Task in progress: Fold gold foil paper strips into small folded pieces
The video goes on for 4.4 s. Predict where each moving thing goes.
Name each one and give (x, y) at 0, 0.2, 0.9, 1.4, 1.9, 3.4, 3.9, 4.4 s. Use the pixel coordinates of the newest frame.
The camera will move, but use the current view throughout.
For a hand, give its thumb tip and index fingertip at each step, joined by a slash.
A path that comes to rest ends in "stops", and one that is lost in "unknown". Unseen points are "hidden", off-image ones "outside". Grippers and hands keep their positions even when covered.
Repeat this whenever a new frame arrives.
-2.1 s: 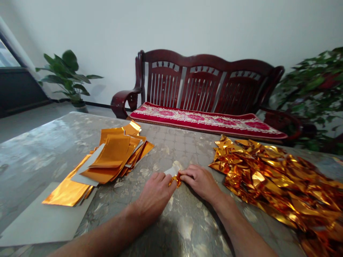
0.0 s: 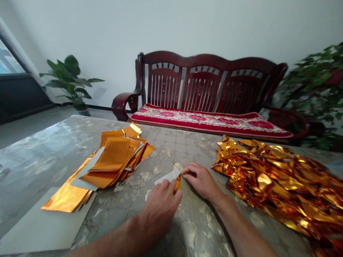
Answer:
small folded gold foil paper with white backing: (173, 179) (172, 179) (172, 179) (171, 179) (170, 181) (173, 183) (174, 186) (175, 190)
left hand: (172, 200)/(176, 198) (172, 200)/(176, 198) (173, 198)/(178, 192) (173, 200)/(176, 195) (171, 202)/(176, 192) (170, 184)/(167, 174) (168, 185)/(165, 180) (167, 186)/(166, 189)
right hand: (184, 174)/(181, 176) (184, 174)/(178, 176) (189, 176)/(180, 174) (187, 176)/(178, 177) (177, 176)/(181, 174) (183, 179)/(178, 172) (182, 183)/(181, 181) (182, 183)/(182, 187)

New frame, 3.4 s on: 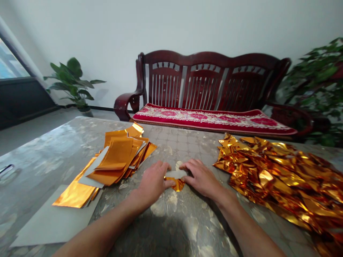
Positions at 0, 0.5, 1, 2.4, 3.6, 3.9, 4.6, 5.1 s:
small folded gold foil paper with white backing: (176, 180) (176, 183) (177, 187) (181, 190) (179, 179) (179, 179) (179, 177) (181, 169)
left hand: (172, 181)/(169, 172) (171, 182)/(168, 177) (170, 183)/(169, 186) (171, 188)/(171, 189) (170, 178)/(173, 182) (170, 177)/(173, 184) (173, 178)/(173, 184) (172, 174)/(175, 179)
right hand: (185, 177)/(180, 170) (185, 180)/(183, 178) (184, 180)/(185, 184) (186, 185)/(185, 181) (186, 183)/(187, 182) (186, 180)/(187, 181) (190, 170)/(188, 170) (180, 169)/(179, 172)

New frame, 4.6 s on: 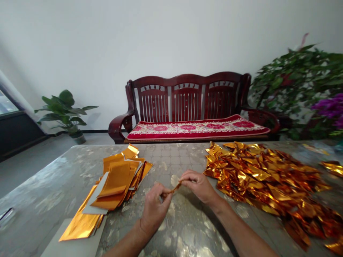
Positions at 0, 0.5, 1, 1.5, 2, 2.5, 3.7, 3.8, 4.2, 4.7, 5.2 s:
small folded gold foil paper with white backing: (173, 190) (174, 182) (173, 188) (171, 192) (172, 193) (171, 192) (172, 192) (172, 189) (169, 182) stops
left hand: (169, 192)/(169, 197) (167, 188)/(170, 192) (169, 187)/(169, 179) (168, 184)/(168, 186) (166, 183)/(167, 189) (168, 182)/(168, 188) (171, 187)/(168, 190) (168, 184)/(166, 188) (162, 179)/(160, 183) (165, 180)/(161, 183) (167, 181)/(164, 182)
right hand: (181, 182)/(179, 182) (173, 183)/(173, 186) (175, 184)/(173, 189) (173, 188)/(174, 194) (172, 187)/(177, 195) (173, 185)/(175, 188) (173, 186)/(175, 192) (174, 185)/(173, 187) (179, 179)/(179, 182) (179, 178)/(182, 179) (177, 181)/(175, 176)

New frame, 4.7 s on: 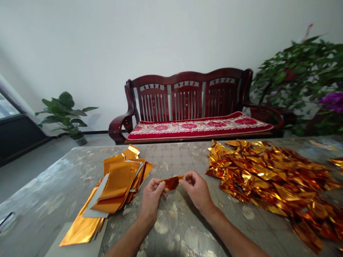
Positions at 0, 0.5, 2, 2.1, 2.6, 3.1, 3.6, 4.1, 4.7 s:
small folded gold foil paper with white backing: (171, 183) (172, 185) (173, 189) (173, 189) (171, 192) (172, 194) (171, 193) (172, 195) (172, 196)
left hand: (166, 181)/(163, 184) (168, 183)/(166, 183) (169, 190)/(171, 181) (169, 190)/(171, 181) (169, 188)/(170, 185) stops
right hand: (181, 179)/(184, 179) (179, 182)/(176, 177) (177, 185)/(172, 184) (176, 186)/(172, 185) (174, 187)/(170, 187) (174, 187)/(173, 189) (175, 189)/(174, 187) (175, 187)/(172, 189) (175, 186)/(174, 183)

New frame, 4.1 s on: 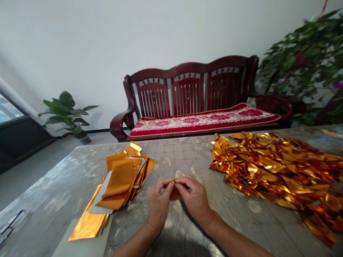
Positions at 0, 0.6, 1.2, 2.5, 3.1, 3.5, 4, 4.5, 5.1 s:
small folded gold foil paper with white backing: (175, 191) (175, 192) (177, 194) (177, 196) (176, 198) (174, 194) (172, 187) (175, 195) (176, 199)
left hand: (171, 182)/(173, 181) (171, 182)/(172, 183) (173, 183)/(175, 185) (174, 183)/(176, 187) (172, 184)/(174, 187) (168, 179)/(173, 182) (174, 182)/(177, 184) (174, 180)/(174, 189) (177, 183)/(178, 186)

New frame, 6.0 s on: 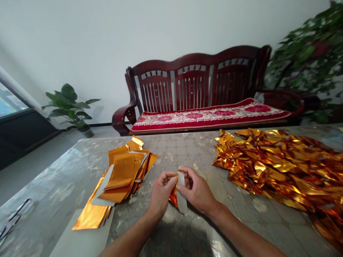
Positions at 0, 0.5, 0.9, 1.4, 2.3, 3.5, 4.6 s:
small folded gold foil paper with white backing: (178, 193) (181, 188) (181, 191) (179, 190) (180, 175) (178, 172) (176, 173)
left hand: (178, 178)/(176, 178) (176, 186)/(180, 175) (175, 181)/(178, 181) (172, 181)/(175, 181) (173, 181)/(176, 180) (167, 180)/(174, 180) (163, 185)/(174, 182)
right hand: (180, 185)/(178, 171) (185, 179)/(181, 169) (184, 177)/(181, 174) (182, 176)/(183, 178) (186, 181)/(181, 180) (183, 176)/(182, 178) (177, 180)/(175, 183)

